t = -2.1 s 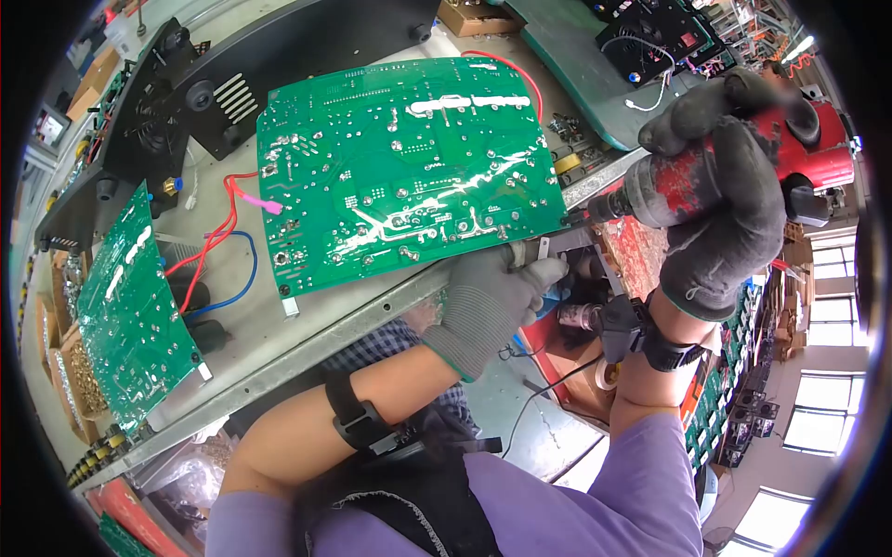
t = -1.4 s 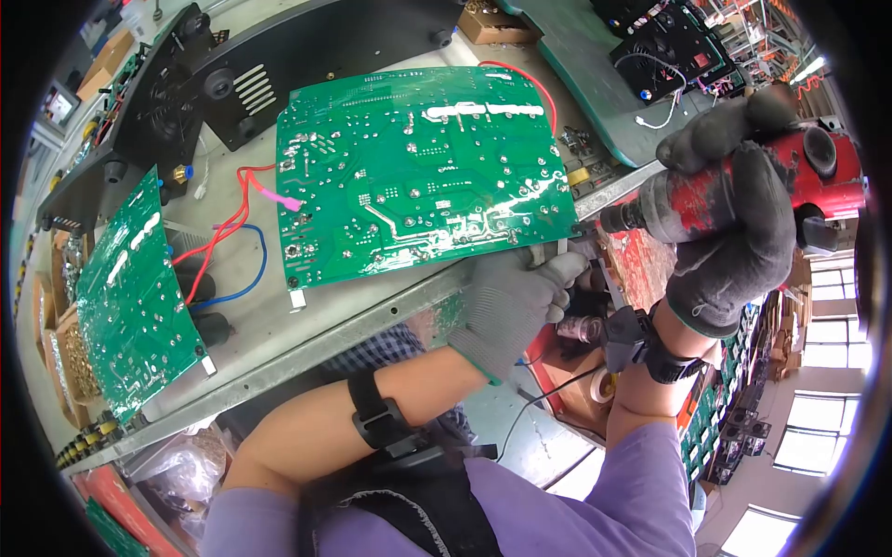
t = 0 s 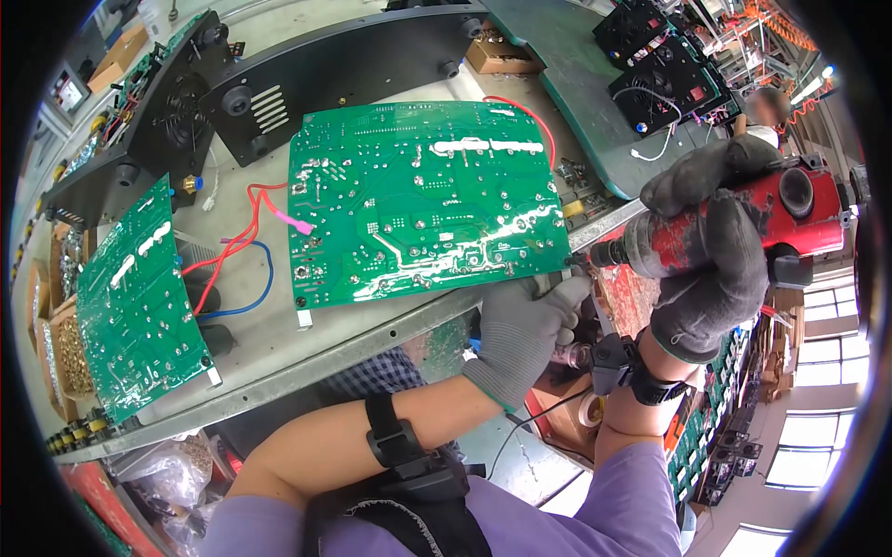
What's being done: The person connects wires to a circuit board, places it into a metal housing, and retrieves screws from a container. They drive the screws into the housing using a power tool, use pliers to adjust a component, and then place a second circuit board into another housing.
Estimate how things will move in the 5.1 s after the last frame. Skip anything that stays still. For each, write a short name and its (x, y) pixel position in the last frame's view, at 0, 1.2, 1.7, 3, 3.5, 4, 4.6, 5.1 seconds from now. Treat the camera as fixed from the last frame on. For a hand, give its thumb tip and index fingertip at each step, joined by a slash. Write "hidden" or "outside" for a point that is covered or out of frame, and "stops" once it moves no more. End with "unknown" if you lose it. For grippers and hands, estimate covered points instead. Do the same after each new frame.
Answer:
red cordless drill: (725, 226) (732, 224) (751, 296) (661, 276) stops
green circuit board: (425, 202) (430, 203) (447, 194) (435, 203) (459, 219) outside outside (359, 28)
black metal housing with fan: (334, 70) (334, 70) (334, 70) (334, 70) (334, 70) (364, 53) (401, 36) (431, 34)
left hand: (580, 283)/(579, 285) (584, 287)/(582, 294) (439, 280)/(488, 222) (448, 128)/(406, 118) (501, 130)/(462, 127) unknown
right hand: (720, 210)/(726, 135) (725, 221)/(729, 126) (726, 281)/(763, 186) (544, 167)/(549, 144) (571, 181)/(561, 162) outside (308, 31)/(320, 30) (358, 24)/(364, 12)

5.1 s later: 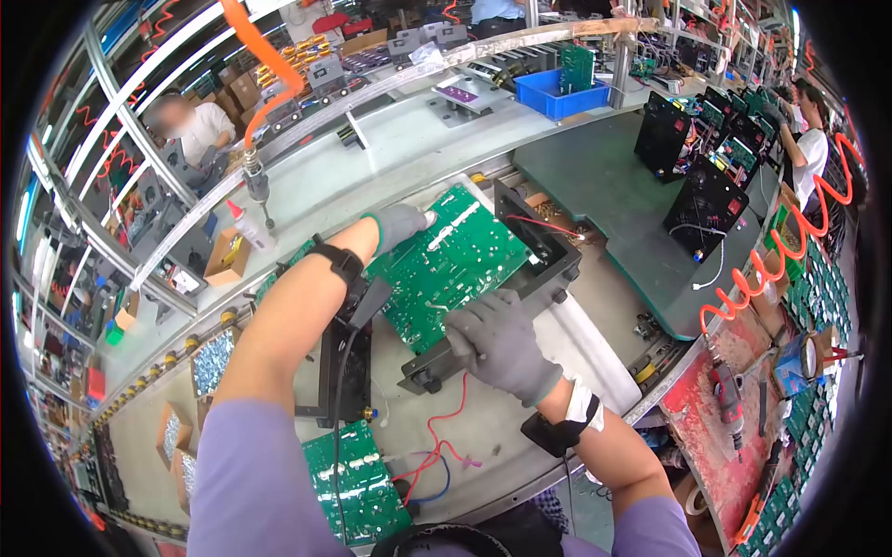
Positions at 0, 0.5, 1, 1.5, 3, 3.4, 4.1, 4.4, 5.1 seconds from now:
green circuit board with wires: (348, 485) (348, 485) (332, 495) (241, 523) (183, 383) (234, 411) (321, 396) (333, 386) (343, 384)
black metal housing with fan: (505, 306) (489, 335) (512, 313) stops
black metal housing with brass valve: (314, 411) (314, 411) (314, 411) (314, 411) (317, 483) (309, 488) (341, 469) (373, 455) (380, 426)
left hand: (440, 219)/(430, 230) (392, 310)/(404, 269) (275, 480)/(294, 468) (216, 554)/(219, 512) (153, 423)/(164, 400) (191, 439)/(208, 413) (275, 410)/(298, 398) (275, 411)/(290, 421) (308, 479)/(327, 471)
right hand: (453, 331)/(454, 323) (507, 316)/(507, 286) (398, 507)/(396, 459) (251, 496)/(232, 444) (363, 481)/(332, 464) (349, 433)/(333, 400) (382, 396)/(366, 377) (406, 493)/(388, 483) (540, 480)/(538, 467)

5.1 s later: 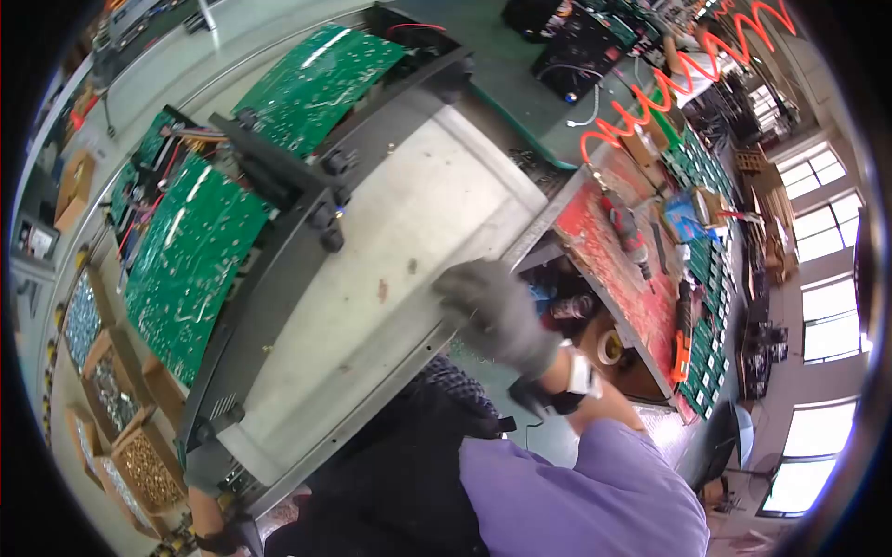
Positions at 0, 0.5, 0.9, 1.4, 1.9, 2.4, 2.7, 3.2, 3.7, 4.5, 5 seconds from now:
black metal housing with brass valve: (251, 309) (268, 318) stops
red and silver pneumatic screwdriver: hidden hidden (609, 232) (374, 423) (328, 454) (325, 457) (340, 443) (419, 395) (392, 451) (351, 465) (352, 463)
small black screw: hidden hidden hidden hidden (234, 469) (232, 463) (235, 429) (319, 331) (280, 384) (236, 414) (238, 411)
left hand: (202, 415)/(217, 396) (206, 433)/(202, 428) (238, 453)/(234, 440) (229, 453)/(230, 442) (207, 464)/(231, 456) (203, 459)/(228, 450) (150, 446)/(178, 421) (168, 336)/(184, 290) (174, 334)/(186, 299) (173, 346)/(192, 316) (181, 351)/(195, 319)
right hand: (458, 311)/(451, 291) (637, 241)/(618, 231) (603, 229)/(605, 212) (395, 458)/(373, 404) (354, 489)/(330, 441) (351, 493)/(333, 445) (366, 489)/(348, 440) (435, 442)/(413, 393) (405, 513)/(395, 446) (363, 519)/(359, 456) (362, 517)/(359, 453)

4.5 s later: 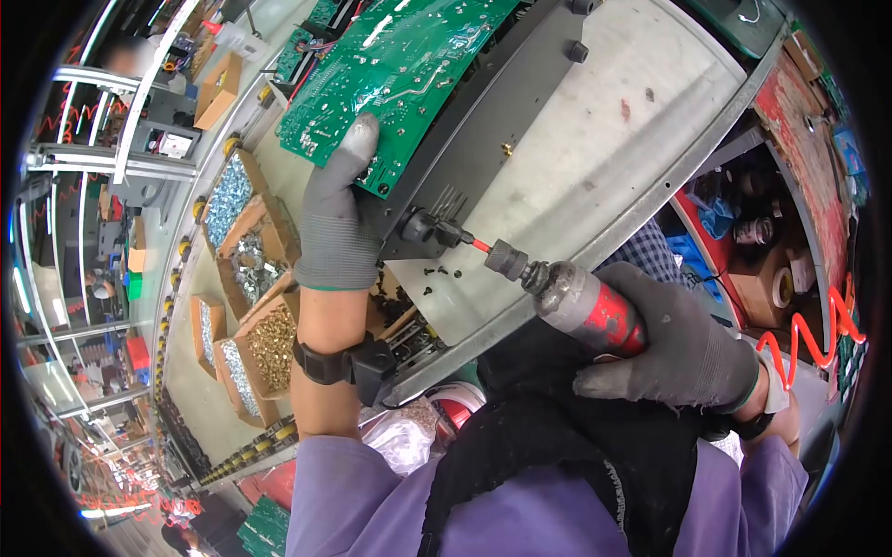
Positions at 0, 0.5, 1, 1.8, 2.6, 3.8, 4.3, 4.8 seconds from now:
green circuit board with wires: (390, 77) (392, 77) (396, 79) (399, 82) (401, 79) (412, 81) stops
red and silver pneumatic screwdriver: (583, 305) (585, 302) (578, 302) (576, 302) (577, 303) (615, 302) (628, 288) (621, 287)
left hand: (365, 111)/(391, 101) (375, 118)/(395, 107) (373, 126)/(392, 113) (367, 126)/(395, 113) (378, 124)/(406, 112) (447, 272)/(438, 266) (454, 270)/(425, 268) (401, 282)/(394, 280)
right hand: (582, 390)/(590, 298) (582, 387)/(590, 294) (572, 386)/(583, 297) (565, 387)/(584, 294) (566, 399)/(589, 294) (634, 377)/(622, 282) (646, 359)/(629, 273) (637, 357)/(621, 271)

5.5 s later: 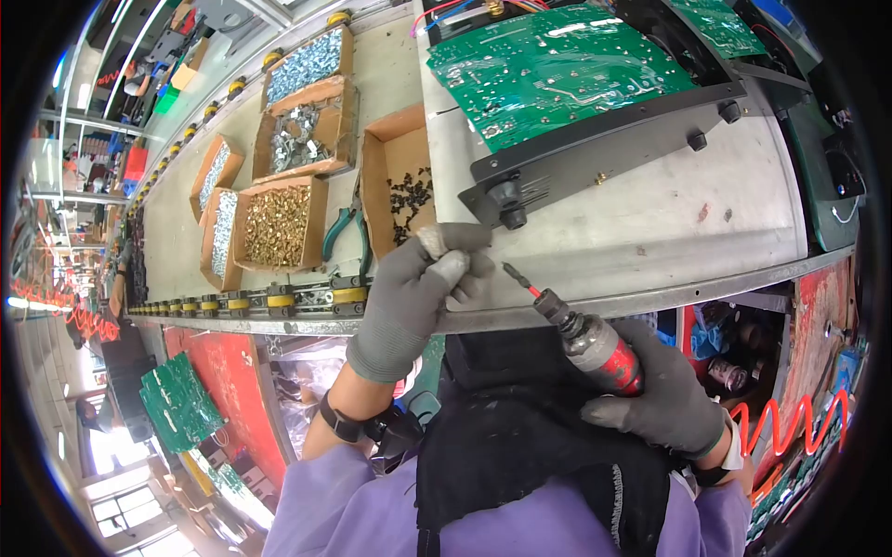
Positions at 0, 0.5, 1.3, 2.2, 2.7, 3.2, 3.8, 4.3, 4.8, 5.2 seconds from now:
green circuit board with wires: (557, 72) (557, 72) (540, 91) (578, 80) (580, 86) (583, 90) (592, 85) (598, 79) (596, 76) (424, 50)
black metal housing with brass valve: (606, 150) (606, 150) (572, 162) (627, 143) (637, 140) (637, 140) (637, 140) (637, 140) (637, 141) (464, 129)
red and silver pneumatic screwdriver: (599, 352) (585, 354) (758, 251) (761, 234) (758, 236) (764, 238) (766, 234) (765, 235) (776, 236) (661, 276)
small black screw: (470, 258) (488, 278) (717, 120) (715, 122) (716, 124) (717, 125) (719, 123) (719, 122) hidden hidden
left hand: (459, 256)/(475, 243) (480, 261)/(487, 263) outside outside outside outside/(593, 0) outside/(612, 4) outside outside (397, 152)/(386, 152)
right hand: (585, 413)/(607, 339) (573, 419)/(592, 336) (756, 296)/(746, 256) (753, 273)/(759, 237) (754, 270)/(750, 242) (755, 273)/(763, 238) (756, 280)/(765, 236) (756, 274)/(765, 239) (753, 296)/(781, 233) (664, 339)/(676, 249)

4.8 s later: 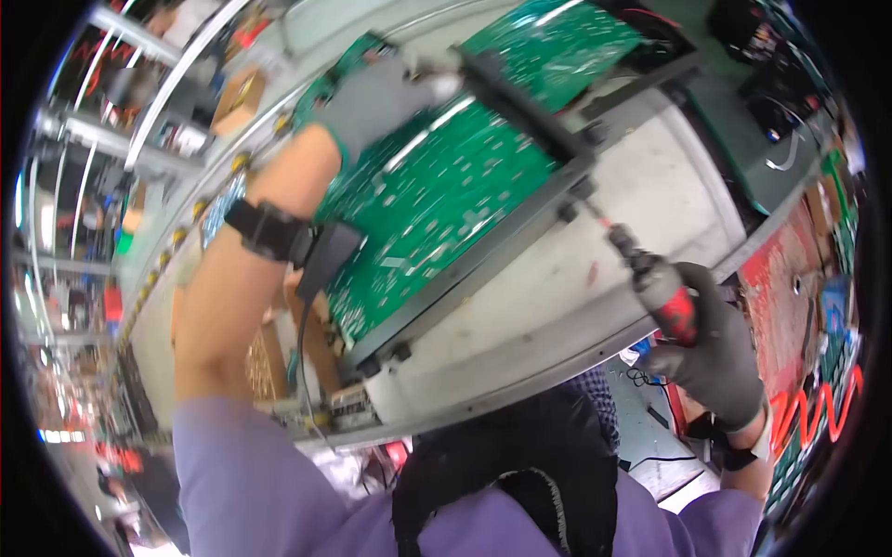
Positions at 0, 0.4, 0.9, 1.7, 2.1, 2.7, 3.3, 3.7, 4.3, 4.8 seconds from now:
green circuit board: (555, 49) (555, 49) (555, 49) (555, 49) (555, 49) (555, 49) (555, 49) (421, 88) (441, 112) (440, 102)
green circuit board with wires: (429, 206) (231, 261) stops
black metal housing with fan: (638, 104) (638, 104) (638, 104) (638, 104) (638, 104) (638, 104) (638, 104) (638, 104) (539, 146) (528, 147)
black metal housing with brass valve: (471, 272) (311, 345) (311, 345) (311, 345) (311, 345) (311, 345) (273, 304) stops
red and silver pneumatic screwdriver: (662, 292) (545, 362) (514, 360) (570, 355) (551, 375) (540, 381) (547, 280) (635, 137) (637, 61) (685, 108)
small black screw: hidden hidden (379, 364) (418, 334) (448, 311) (437, 316) (432, 169) (585, 9) outside outside
left hand: (444, 84)/(421, 76) (296, 333)/(293, 326) (390, 377)/(372, 367) (447, 357)/(458, 339) (428, 293)/(454, 302) (418, 303)/(439, 295) (353, 250)/(349, 226) (329, 139)/(348, 135) (423, 156)/(409, 140) (404, 134)/(404, 109)
right hand: (634, 369)/(673, 281) (560, 414)/(555, 335) (530, 402)/(509, 338) (560, 404)/(580, 336) (541, 429)/(560, 357) (535, 435)/(543, 378) (538, 344)/(543, 280) (629, 144)/(619, 133) (637, 52)/(627, 78) (702, 128)/(666, 122)

